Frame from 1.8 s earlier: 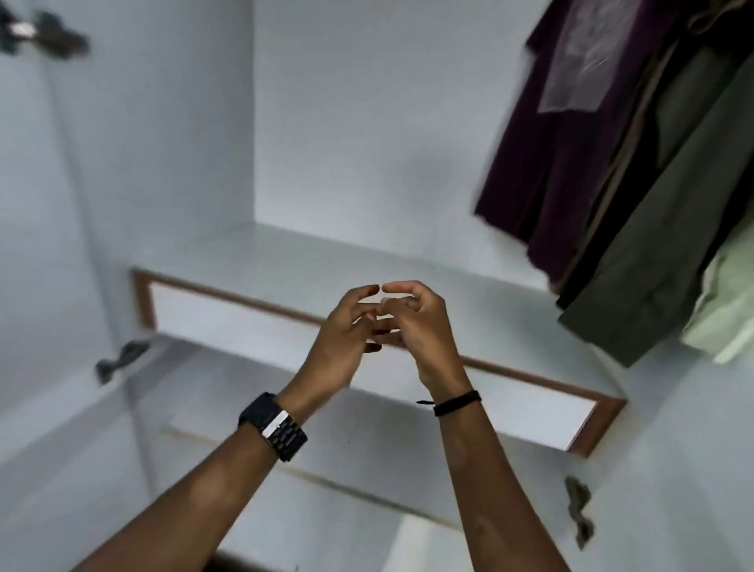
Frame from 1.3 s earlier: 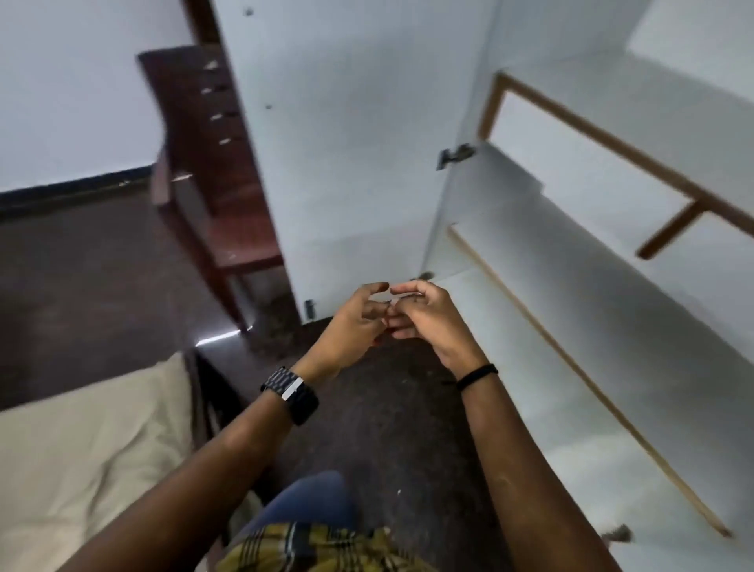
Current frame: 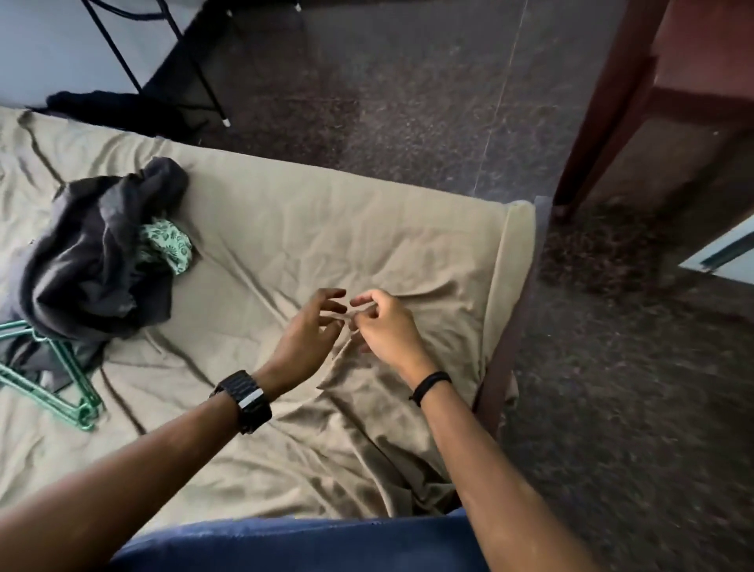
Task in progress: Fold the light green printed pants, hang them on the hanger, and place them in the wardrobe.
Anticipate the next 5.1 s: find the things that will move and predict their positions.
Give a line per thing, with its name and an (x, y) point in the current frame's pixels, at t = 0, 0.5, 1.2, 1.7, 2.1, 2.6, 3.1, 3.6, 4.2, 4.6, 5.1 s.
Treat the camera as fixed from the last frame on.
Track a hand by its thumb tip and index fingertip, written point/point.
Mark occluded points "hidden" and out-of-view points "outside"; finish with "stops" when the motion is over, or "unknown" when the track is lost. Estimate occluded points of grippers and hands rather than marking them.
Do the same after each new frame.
light green printed pants: (166, 244) (166, 244) (152, 249) (151, 228) (227, 245) (292, 299) (320, 315) (295, 324) (305, 317) (318, 321) (304, 326)
left hand: (336, 322)/(345, 292) (262, 322)/(270, 301) (137, 284)/(114, 248) (145, 274)/(113, 239) (201, 278)/(211, 259) (280, 321)/(286, 315) (270, 336)/(261, 311) (273, 341)/(277, 329) (278, 385)/(282, 333) (251, 334)/(260, 307) (264, 359)/(266, 344)
right hand: (356, 313)/(351, 306) (261, 323)/(260, 313) (149, 267)/(144, 222) (184, 235)/(146, 222) (233, 184)/(189, 168) (303, 348)/(314, 286) (358, 324)/(350, 308) (285, 367)/(272, 316) (284, 360)/(287, 339) (332, 333)/(330, 329) (311, 345)/(302, 338)

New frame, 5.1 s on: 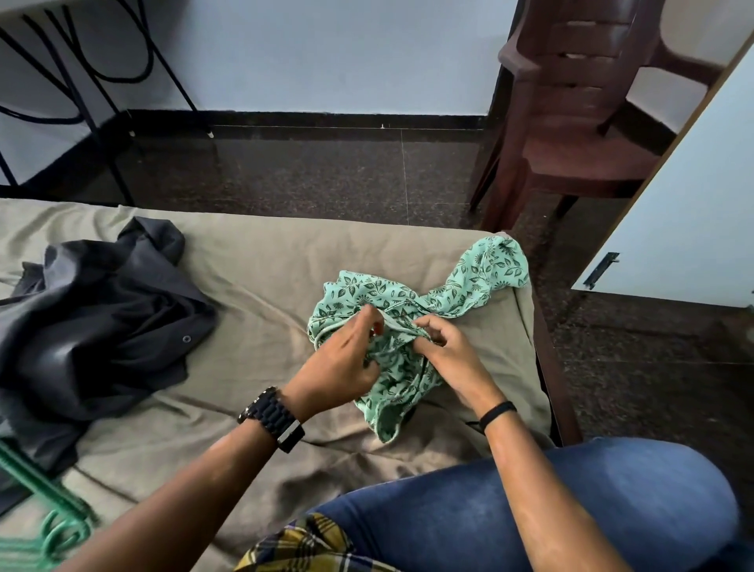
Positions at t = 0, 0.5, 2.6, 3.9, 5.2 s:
left hand: (372, 359)/(383, 335) (351, 337)/(382, 337) unknown
right hand: (409, 341)/(407, 330) (391, 376)/(399, 336) unknown

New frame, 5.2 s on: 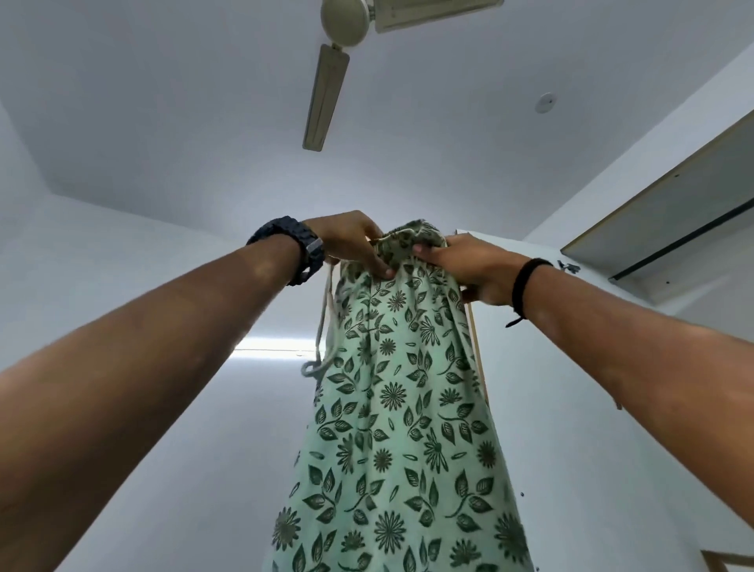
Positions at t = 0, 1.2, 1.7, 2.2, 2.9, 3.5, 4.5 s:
light green printed pants: (398, 425) (348, 433) (376, 415) (401, 386) (369, 557) outside hidden
left hand: (392, 273)/(384, 265) (335, 243)/(355, 253) (330, 250)/(361, 260) (346, 234)/(362, 197) (328, 404)/(336, 397) (263, 451)/(283, 429) unknown
right hand: (411, 246)/(410, 264) (395, 292)/(392, 285) (431, 277)/(415, 259) (439, 229)/(414, 207) (425, 423)/(411, 423) (371, 467)/(347, 452) unknown

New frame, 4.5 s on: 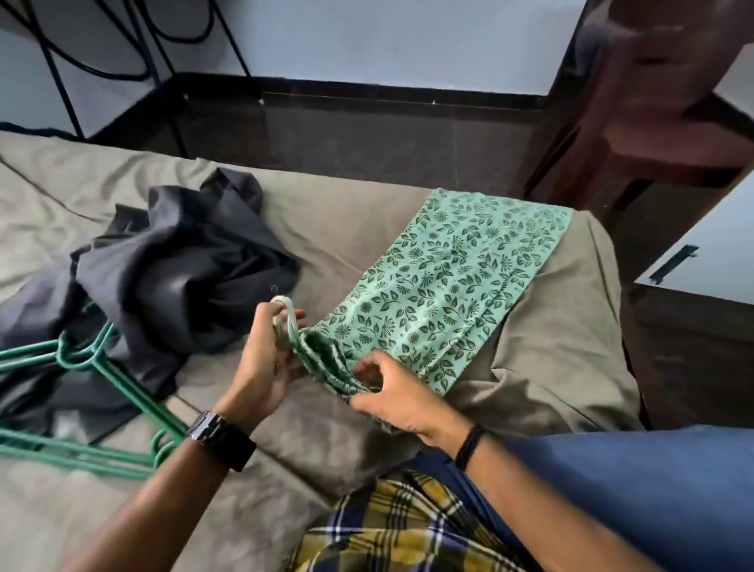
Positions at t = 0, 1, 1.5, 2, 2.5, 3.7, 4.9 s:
light green printed pants: (438, 283) (418, 285) (423, 285) (413, 274) (429, 260) (434, 266) (452, 244)
left hand: (284, 302)/(311, 318) (267, 414)/(266, 366) (432, 286)/(430, 262) (530, 233)/(516, 226) (526, 214)/(521, 219) (546, 217)/(545, 221) (535, 226)/(529, 213)
right hand: (346, 400)/(346, 366) (339, 386)/(330, 370) (450, 292)/(441, 287) (542, 237)/(541, 232) (547, 223)/(546, 238) (555, 211)/(557, 223) (567, 158)/(562, 148)

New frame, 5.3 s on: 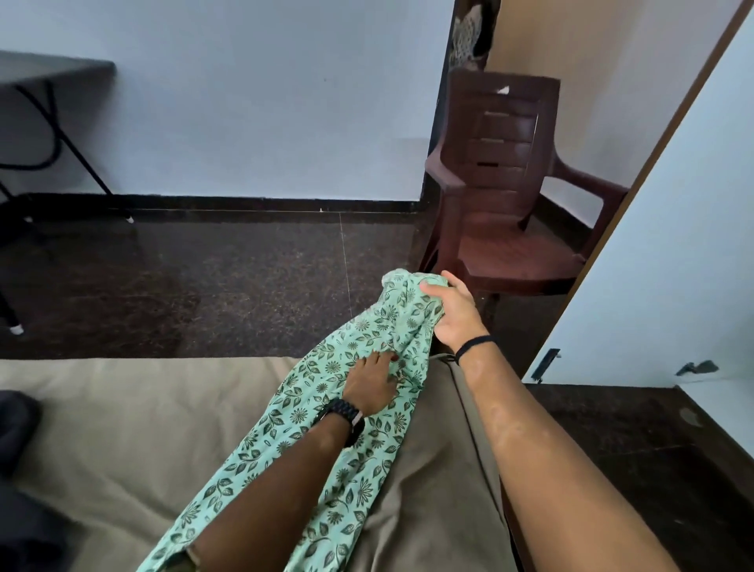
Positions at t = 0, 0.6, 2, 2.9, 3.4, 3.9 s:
light green printed pants: (312, 407) outside outside outside outside outside
left hand: (394, 375)/(395, 353) (252, 433)/(288, 432) outside outside outside outside
right hand: (416, 288)/(433, 270) (322, 494)/(272, 492) outside outside outside outside

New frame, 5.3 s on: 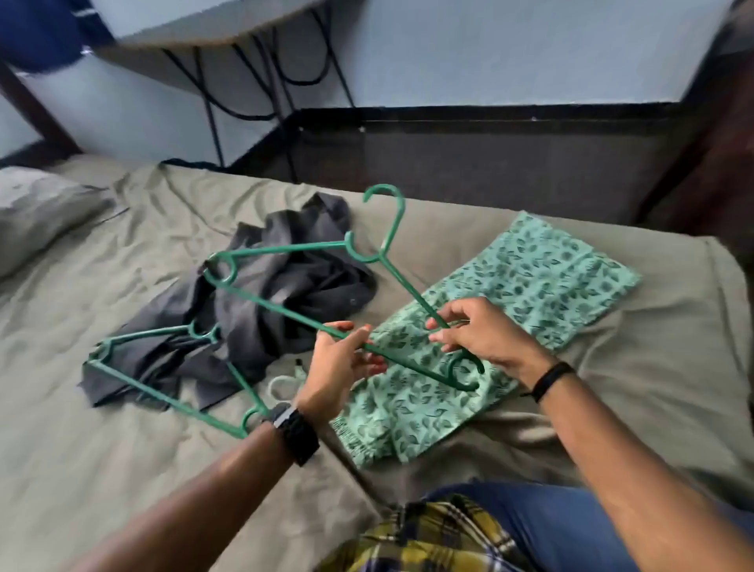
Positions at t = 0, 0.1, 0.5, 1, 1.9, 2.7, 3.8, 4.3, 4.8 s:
light green printed pants: (501, 307) (501, 307) (501, 307) (532, 312) (475, 311) (464, 319) (475, 319) (490, 337) (597, 319)
green plastic hanger: (351, 295) (412, 284) (584, 246) (632, 220) (550, 270) (535, 277) (468, 333) (506, 265) (712, 206)
left hand: (367, 328)/(353, 328) (418, 321)/(402, 317) (584, 273)/(573, 286) (612, 254)/(601, 263) (570, 293)/(572, 284) (532, 279)/(544, 288) (463, 319)/(471, 330) (532, 270)/(532, 268) (703, 276)/(654, 255)
right hand: (433, 335)/(427, 328) (485, 347)/(473, 332) (650, 284)/(633, 276) (700, 291)/(683, 257) (599, 317)/(577, 291) (571, 248)/(573, 252) (556, 318)/(552, 308) (583, 338)/(567, 330) outside

